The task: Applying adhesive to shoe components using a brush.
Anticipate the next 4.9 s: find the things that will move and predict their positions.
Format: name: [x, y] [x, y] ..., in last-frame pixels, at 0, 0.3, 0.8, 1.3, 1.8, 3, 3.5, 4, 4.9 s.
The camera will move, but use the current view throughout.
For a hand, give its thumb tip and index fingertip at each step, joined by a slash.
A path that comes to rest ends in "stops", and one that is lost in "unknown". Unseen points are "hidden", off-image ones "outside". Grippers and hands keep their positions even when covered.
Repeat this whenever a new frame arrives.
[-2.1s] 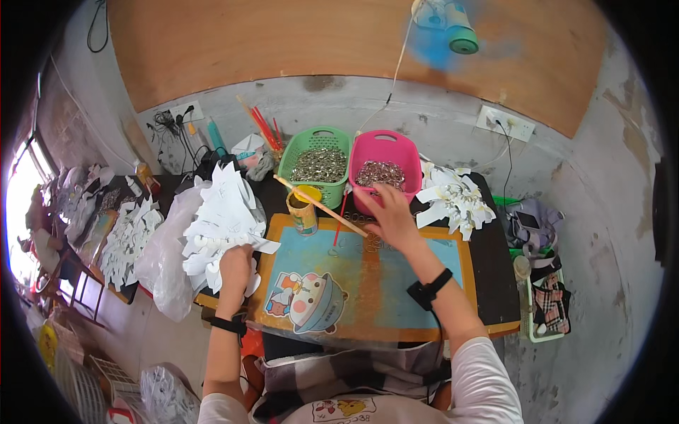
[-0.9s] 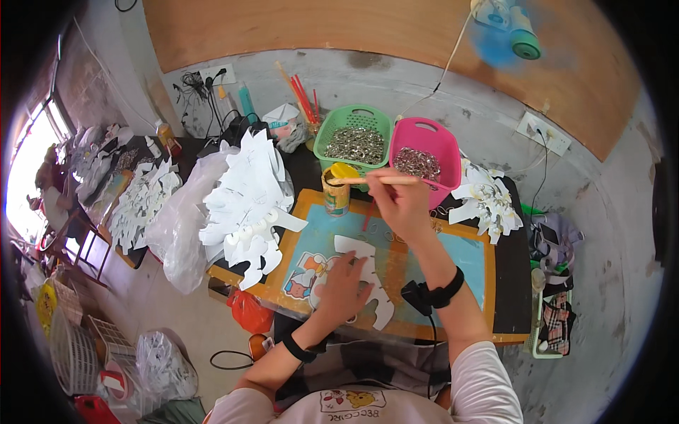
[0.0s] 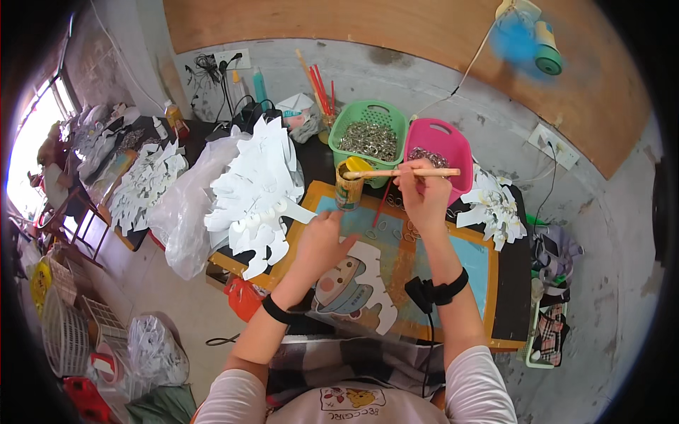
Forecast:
long wooden glue brush: [403, 173] [430, 200] [436, 265] [400, 294] [398, 318] [537, 154] hidden hidden [392, 322]
left hand: [358, 243]/[344, 219] [361, 267]/[356, 246] [368, 280]/[359, 253] [364, 279]/[358, 252] [361, 278]/[357, 251] [367, 279]/[361, 252] [358, 276]/[359, 242] [350, 271]/[353, 246] [393, 314]/[406, 326]
right hand: [403, 170]/[402, 168] [462, 193]/[454, 195] [457, 268]/[455, 264] [406, 309]/[407, 300] [403, 339]/[401, 328] [604, 151]/[588, 138] unknown

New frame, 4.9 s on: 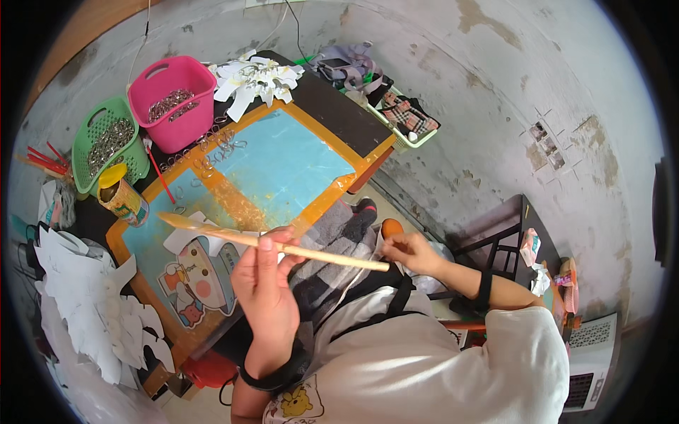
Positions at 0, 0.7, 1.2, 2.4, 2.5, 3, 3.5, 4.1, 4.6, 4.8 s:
long wooden glue brush: [272, 246] [257, 244] [247, 236] [214, 241] [213, 248] [211, 252] [216, 229] [135, 138] [117, 145] [146, 119]
left hand: [261, 241]/[284, 234] [271, 248]/[291, 243] [259, 238]/[281, 233] [230, 233]/[236, 227] [220, 244]/[228, 237] [215, 251]/[223, 244] [199, 228]/[215, 221] [199, 222]/[202, 221] [204, 236]/[198, 236] [200, 238]/[187, 235]
right hand: [385, 251]/[384, 253] [391, 246]/[389, 236] [378, 238]/[376, 230] [373, 247]/[368, 246] [376, 246]/[370, 246] [452, 239]/[446, 244] [340, 163]/[305, 150] [126, 148]/[125, 148] [105, 161]/[117, 161] [138, 105]/[138, 124]

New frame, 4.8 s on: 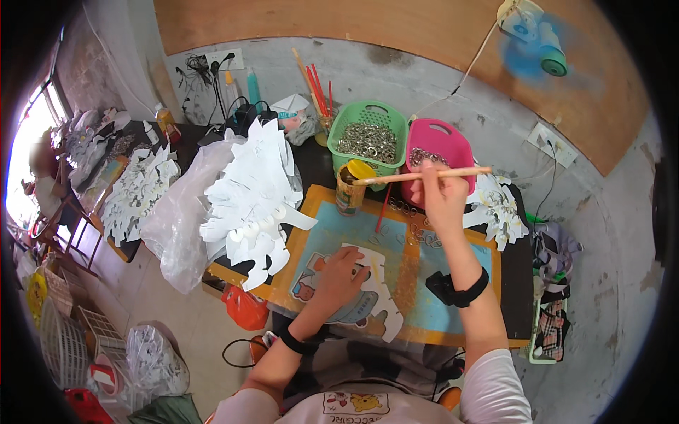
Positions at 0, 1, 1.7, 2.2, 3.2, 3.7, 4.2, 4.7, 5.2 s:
long wooden glue brush: [421, 176] [422, 292] [416, 335] [431, 355] [458, 343] [456, 336] [450, 324] [447, 318] [443, 310]
left hand: [366, 268]/[361, 256] [365, 285]/[355, 255] [365, 285]/[358, 265] [376, 313]/[376, 301] [385, 329]/[375, 300] stops
right hand: [425, 162]/[413, 171] [426, 294]/[424, 287] [433, 357]/[433, 354] [453, 381]/[441, 374] [475, 338]/[471, 337] [473, 334]/[471, 331] [461, 327]/[458, 324] [457, 323]/[455, 319] [448, 313]/[446, 308]

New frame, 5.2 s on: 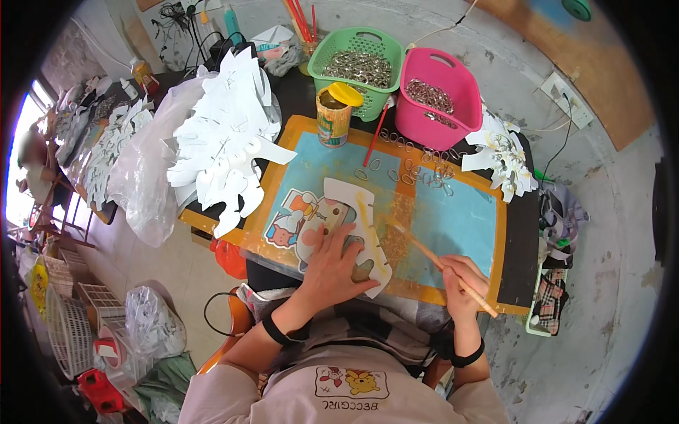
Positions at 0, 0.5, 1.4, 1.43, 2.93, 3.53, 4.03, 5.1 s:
long wooden glue brush: [440, 265] [429, 250] [432, 247] [434, 253] [454, 241] [438, 224] [441, 242] [364, 94]
left hand: [374, 280]/[361, 248] [376, 277]/[361, 239] [350, 232]/[349, 209] [350, 232]/[349, 210] [349, 232]/[348, 211] [353, 249]/[347, 211] stops
right hand: [445, 269]/[443, 263] [434, 253]/[433, 248] [429, 246]/[431, 241] [427, 247]/[428, 242] [467, 235]/[457, 233] [463, 227]/[453, 224] [459, 237]/[450, 235] [346, 92]/[358, 96]

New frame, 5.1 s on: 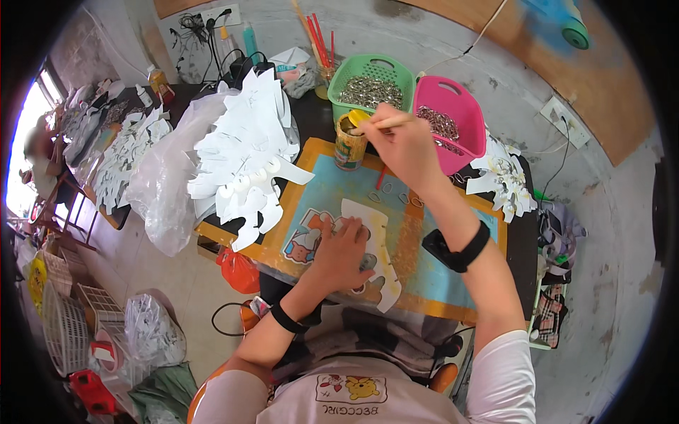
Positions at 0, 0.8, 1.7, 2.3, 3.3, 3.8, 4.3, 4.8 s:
long wooden glue brush: [384, 124] [460, 241] [459, 277] [462, 279] [454, 269] [441, 234] [480, 255] [453, 262]
left hand: [368, 270]/[360, 229] [366, 272]/[360, 231] [364, 272]/[358, 226] [372, 276]/[367, 248] [378, 306]/[376, 301] [369, 271]/[365, 258] [378, 307]/[375, 296] [410, 303]/[413, 293]
right hand: [368, 122]/[379, 126] [484, 217]/[487, 231] [474, 255]/[478, 268] [475, 261]/[477, 274] [479, 262]/[477, 271] [460, 235]/[457, 243] [495, 280]/[481, 264] [423, 286]/[435, 284]

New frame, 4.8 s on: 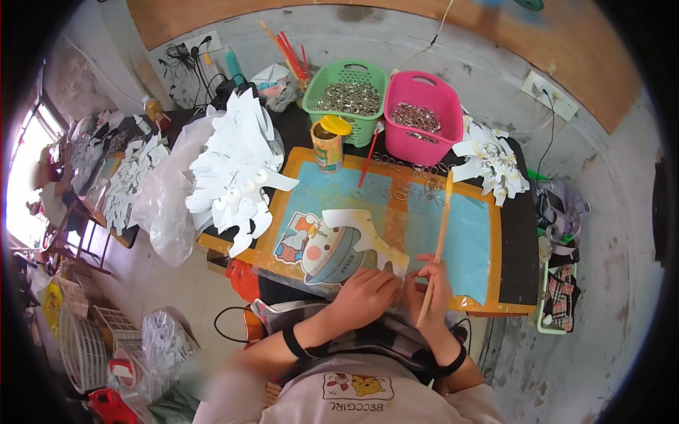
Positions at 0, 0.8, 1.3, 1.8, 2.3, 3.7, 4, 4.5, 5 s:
long wooden glue brush: [439, 250] [440, 255] [445, 275] [440, 284] [458, 297] [517, 209] [459, 147] [393, 113] [356, 198]
white notched shoe piece: [250, 181] [248, 170] [316, 255] [327, 251] [330, 249] [329, 196] [311, 204] [315, 292] [331, 245]
left hand: [398, 294]/[399, 283] [257, 179]/[259, 162] [312, 249]/[320, 240] [348, 277]/[356, 269] [351, 274]/[358, 265] [324, 217]/[318, 200] [320, 202]/[321, 195] [316, 303]/[331, 284] [354, 222]/[364, 223]
right hand: [413, 277]/[422, 274] [408, 287]/[424, 271] [462, 276]/[452, 272] [458, 287]/[450, 286] [473, 294]/[462, 291] [546, 209]/[519, 199] [479, 145]/[474, 143] [386, 106]/[384, 111] [371, 238]/[364, 228]

